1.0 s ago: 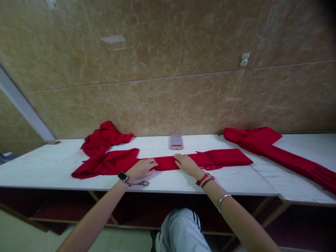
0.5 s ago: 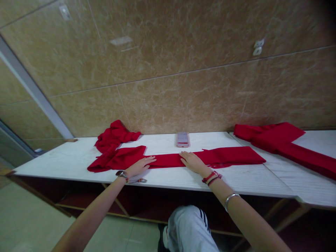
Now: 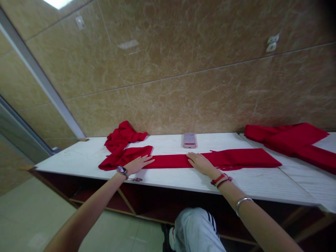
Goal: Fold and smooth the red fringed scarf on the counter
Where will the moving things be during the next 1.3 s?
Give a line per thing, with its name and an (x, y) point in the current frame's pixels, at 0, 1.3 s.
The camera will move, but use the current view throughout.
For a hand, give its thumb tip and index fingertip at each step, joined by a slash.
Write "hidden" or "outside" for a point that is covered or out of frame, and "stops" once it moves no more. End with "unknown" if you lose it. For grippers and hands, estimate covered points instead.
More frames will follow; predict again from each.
left hand: (141, 163)/(155, 161) (161, 162)/(164, 156)
right hand: (189, 160)/(186, 156) (208, 158)/(205, 153)

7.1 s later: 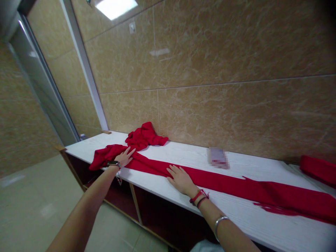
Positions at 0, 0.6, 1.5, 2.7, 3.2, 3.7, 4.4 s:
left hand: (134, 157)/(137, 149) (162, 172)/(167, 170) (197, 176)/(200, 169) (219, 176)/(221, 169) (222, 178)/(223, 171) unknown
right hand: (168, 178)/(167, 169) (222, 192)/(216, 179) (209, 183)/(207, 172) (272, 186)/(264, 173) (303, 195)/(293, 181) (232, 188)/(227, 189) (231, 190)/(230, 191)

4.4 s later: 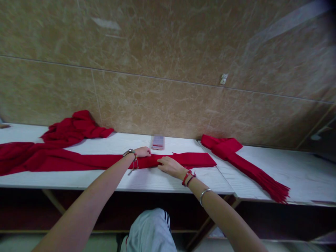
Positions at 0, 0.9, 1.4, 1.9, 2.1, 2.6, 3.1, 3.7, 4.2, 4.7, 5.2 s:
red fringed scarf: (111, 162) (105, 160) (133, 162) (141, 162) (140, 163) (136, 158) (132, 164) (134, 163) (128, 164) stops
left hand: (150, 156)/(151, 157) (169, 132)/(167, 133) (202, 138)/(202, 140) (189, 166)/(194, 156) (182, 161)/(189, 156) (183, 153)/(195, 150) (183, 165)/(194, 159) (196, 159)/(196, 153) (196, 160)/(195, 154) (196, 161)/(196, 154) (195, 159)/(193, 151)
right hand: (159, 167)/(160, 168) (176, 139)/(172, 138) (213, 148)/(206, 144) (213, 158)/(209, 156) (213, 158)/(207, 154) (213, 156)/(207, 152) (215, 161)/(207, 156) (199, 156)/(196, 152) (198, 154)/(196, 150) (199, 157)/(196, 152) (198, 154)/(196, 148)

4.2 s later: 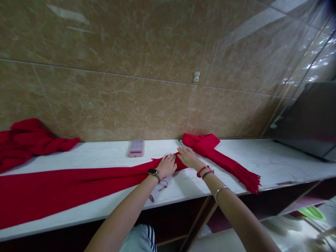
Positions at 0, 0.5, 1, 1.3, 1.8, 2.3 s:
right hand: (180, 157)/(177, 152) (180, 159)/(178, 154) (179, 157)/(177, 150) (180, 162)/(177, 158) (181, 159)/(180, 152) (188, 155)/(186, 147)

